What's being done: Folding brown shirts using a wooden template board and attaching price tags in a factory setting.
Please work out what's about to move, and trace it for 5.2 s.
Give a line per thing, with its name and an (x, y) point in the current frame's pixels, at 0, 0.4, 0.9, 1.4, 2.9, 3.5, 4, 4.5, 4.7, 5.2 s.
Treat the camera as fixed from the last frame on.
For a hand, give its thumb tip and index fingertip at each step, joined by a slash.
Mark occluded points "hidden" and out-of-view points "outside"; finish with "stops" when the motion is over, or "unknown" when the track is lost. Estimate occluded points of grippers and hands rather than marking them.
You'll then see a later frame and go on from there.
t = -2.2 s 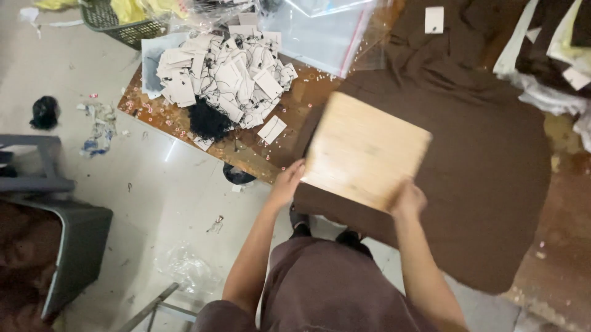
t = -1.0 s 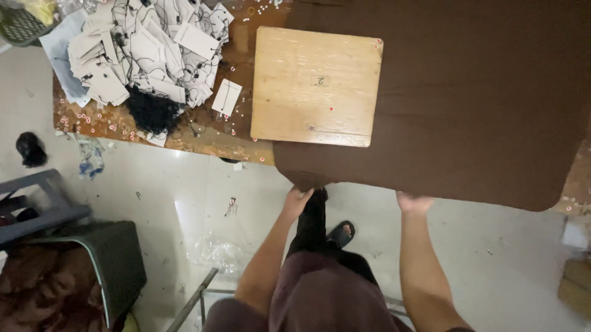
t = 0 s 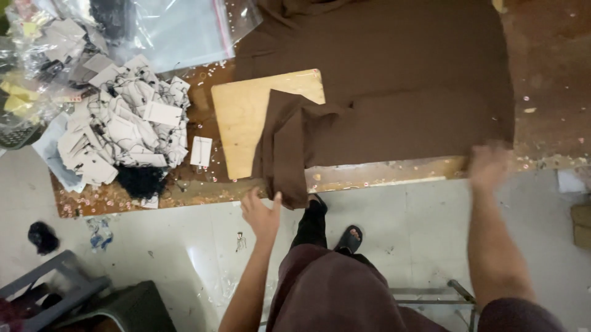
brown long-sleeved shirt: (383, 97) (375, 77) (402, 69) (396, 51) (367, 96) (362, 113) (371, 110) (387, 109) (396, 95) (412, 116)
left hand: (277, 192)/(258, 188) (308, 173)/(301, 173) (305, 143)/(300, 130) (275, 66)/(268, 62) (274, 121)/(275, 110) (282, 102)/(292, 113) (291, 150)/(283, 147) (367, 126)/(361, 111) (410, 126)/(400, 111) (479, 142)/(487, 121)
right hand: (475, 150)/(480, 143) (323, 215)/(314, 184) (449, 55)/(434, 43) outside (372, 8)/outside (337, 5)/outside (339, 126)/(342, 110) (428, 80)/(432, 59) (534, 73)/(545, 59) (511, 102)/(503, 78)

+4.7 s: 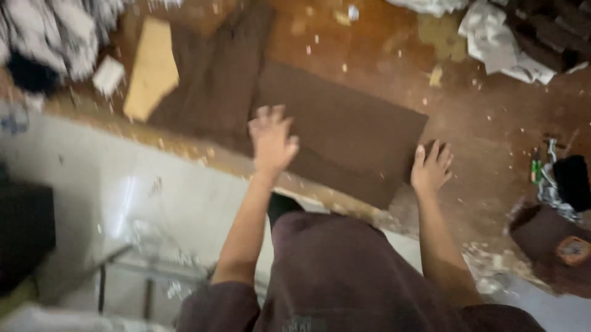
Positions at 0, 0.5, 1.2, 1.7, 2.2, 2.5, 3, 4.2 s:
brown long-sleeved shirt: (295, 111) (301, 136) (297, 136) (269, 124) (261, 127) (207, 107) (173, 90) (168, 72)
left hand: (297, 145)/(293, 127) (355, 189)/(368, 173) (372, 212)/(376, 187) (312, 178)/(316, 189) (335, 207)/(317, 184) (251, 159)/(253, 156) (142, 123)/(149, 132) (163, 103)/(147, 89)
right hand: (417, 150)/(435, 143) (383, 164)/(387, 140) (393, 141)/(394, 133) (373, 166)/(356, 150) (360, 151)/(351, 142) (262, 104)/(262, 94) (138, 32)/(141, 17) (158, 37)/(164, 15)

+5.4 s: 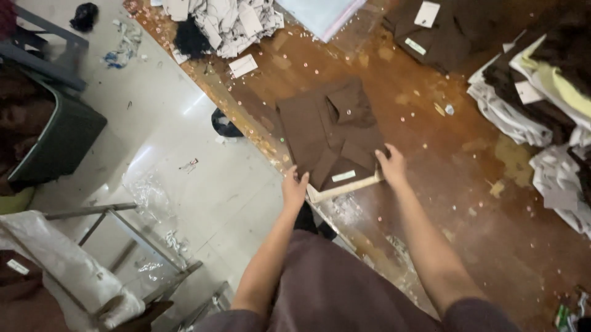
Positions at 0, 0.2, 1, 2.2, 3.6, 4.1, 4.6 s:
square wooden folding board: (345, 188) (349, 187) (419, 219) (437, 195) stops
brown long-sleeved shirt: (330, 134) (329, 134) (335, 130) (305, 83) (314, 93) stops
white price tag with string: (243, 65) (243, 65) (243, 65) (246, 63) (346, 180) (330, 170) (321, 165)
left hand: (306, 173)/(295, 167) (306, 171)/(294, 164) (314, 171)/(310, 182) (233, 54)/(230, 57) (306, 138)/(304, 134) (304, 129)/(308, 128) (302, 105)/(304, 107)
right hand: (378, 151)/(385, 145) (375, 146)/(383, 142) (452, 248)/(452, 251) (297, 92)/(318, 81) (314, 151)/(313, 149) (306, 136)/(305, 134) (307, 163)/(307, 155)

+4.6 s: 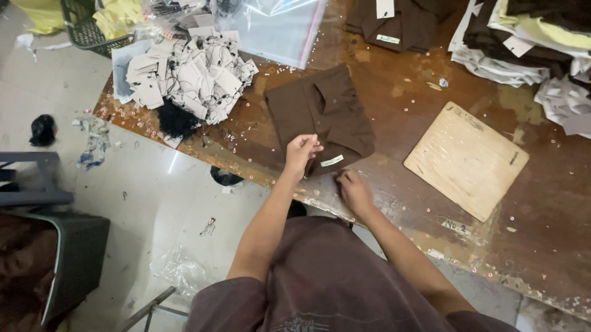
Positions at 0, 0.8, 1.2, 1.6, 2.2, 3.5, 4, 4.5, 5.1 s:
brown long-sleeved shirt: (319, 117) (320, 116) (319, 114) (319, 114) (315, 116) outside outside stops
white price tag with string: (351, 181) (337, 179) (334, 177) (335, 172) (306, 128) outside outside stops
left hand: (315, 137)/(316, 137) (335, 164)/(337, 143) (336, 161)/(335, 144) (321, 156)/(322, 150) (294, 141)/(280, 146) outside outside (335, 292)/(317, 286) outside
right hand: (341, 186)/(338, 178) (338, 166)/(339, 162) (337, 164)/(336, 161) (330, 178)/(344, 175) (347, 96)/(367, 92) outside outside (362, 267)/(346, 261) outside

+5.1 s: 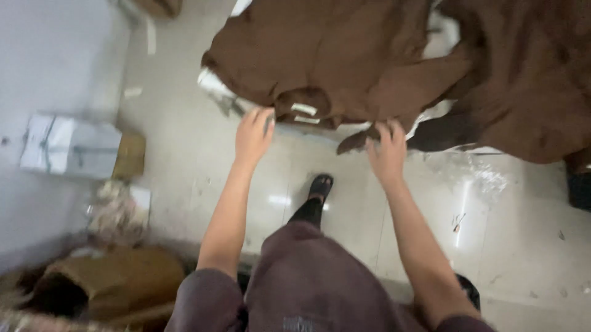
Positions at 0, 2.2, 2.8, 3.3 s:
brown long-sleeved shirt: (319, 55) outside outside outside
left hand: (271, 122)/(273, 112) outside outside outside
right hand: (368, 141)/(376, 126) outside outside outside

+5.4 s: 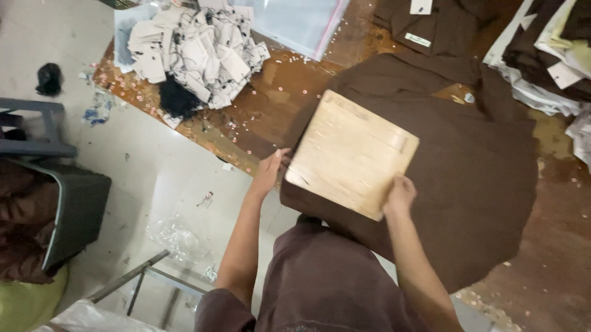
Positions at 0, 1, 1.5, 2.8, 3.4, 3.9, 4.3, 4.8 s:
square wooden folding board: (352, 155) (340, 141) (337, 132) stops
brown long-sleeved shirt: (434, 171) (434, 171) (434, 171) (429, 169) (429, 163) (427, 165) (421, 162) (413, 180)
left hand: (281, 153)/(289, 150) (284, 159)/(281, 146) (259, 196)/(254, 187) (288, 181)/(282, 164) (352, 164)/(343, 162) (336, 171)/(339, 162) (363, 104)/(358, 98) (377, 92)/(372, 86)
right hand: (400, 178)/(400, 177) (457, 299)/(475, 305) (428, 303)/(423, 296) (444, 260)/(452, 253) (371, 199)/(366, 177) (490, 217)/(483, 204) (510, 159)/(514, 145) (512, 191)/(516, 183)

